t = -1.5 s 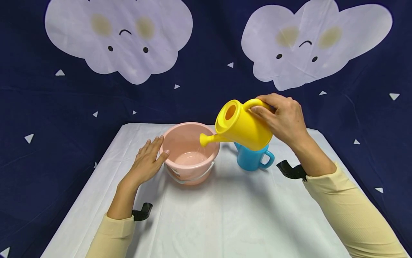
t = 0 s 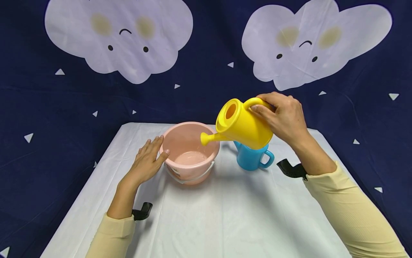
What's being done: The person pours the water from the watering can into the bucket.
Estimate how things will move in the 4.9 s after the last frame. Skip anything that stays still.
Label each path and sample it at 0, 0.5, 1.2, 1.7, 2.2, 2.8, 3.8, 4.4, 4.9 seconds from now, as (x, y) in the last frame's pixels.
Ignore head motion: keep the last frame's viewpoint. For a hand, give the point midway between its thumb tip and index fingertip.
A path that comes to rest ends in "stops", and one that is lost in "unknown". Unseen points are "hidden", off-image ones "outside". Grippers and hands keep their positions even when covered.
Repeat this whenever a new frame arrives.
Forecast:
yellow watering can: (245, 124) (245, 124) (245, 124) (243, 123) (243, 123) (242, 123) (241, 121) (237, 122) (236, 121)
right hand: (254, 103) (254, 102) (253, 102) (251, 102) (251, 101) (250, 101) (245, 100) (240, 100) (237, 100)

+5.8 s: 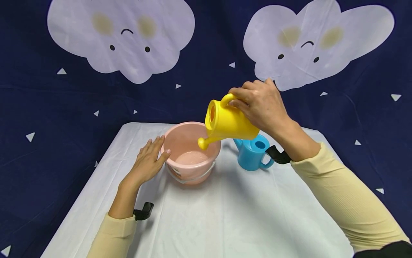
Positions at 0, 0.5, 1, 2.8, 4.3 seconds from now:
yellow watering can: (232, 120) (232, 120) (229, 118) (218, 118) (216, 118)
right hand: (230, 98) (228, 97) (223, 95) (206, 93) (208, 90)

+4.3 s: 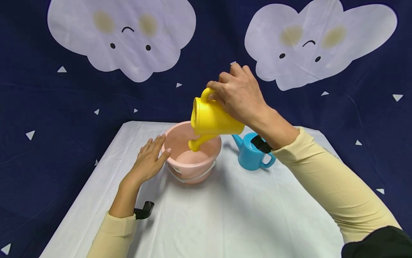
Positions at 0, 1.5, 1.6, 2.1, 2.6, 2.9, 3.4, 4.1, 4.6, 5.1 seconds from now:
yellow watering can: (218, 117) (226, 114) (226, 114) (230, 114) (232, 118) (234, 120) (241, 126) (251, 137) (256, 143) (258, 148)
right hand: (209, 89) (234, 87) (235, 88) (245, 90) (253, 97) (258, 101) (268, 112) (278, 129) (283, 138) (284, 145)

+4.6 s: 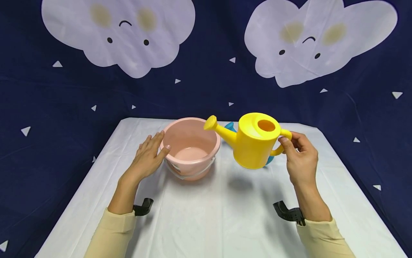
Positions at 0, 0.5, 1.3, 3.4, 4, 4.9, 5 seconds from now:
yellow watering can: (256, 140) (257, 145) (260, 155) (262, 175) (261, 180) stops
right hand: (283, 135) (284, 143) (286, 156) (285, 182) (285, 186) stops

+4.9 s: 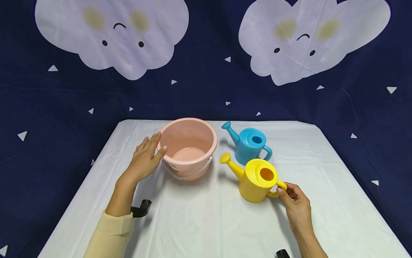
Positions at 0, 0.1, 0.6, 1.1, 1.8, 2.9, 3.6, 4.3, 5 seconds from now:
right hand: (280, 186) (280, 186) (285, 183) (289, 175) (285, 164) (276, 152) (270, 150) (267, 152) (265, 153)

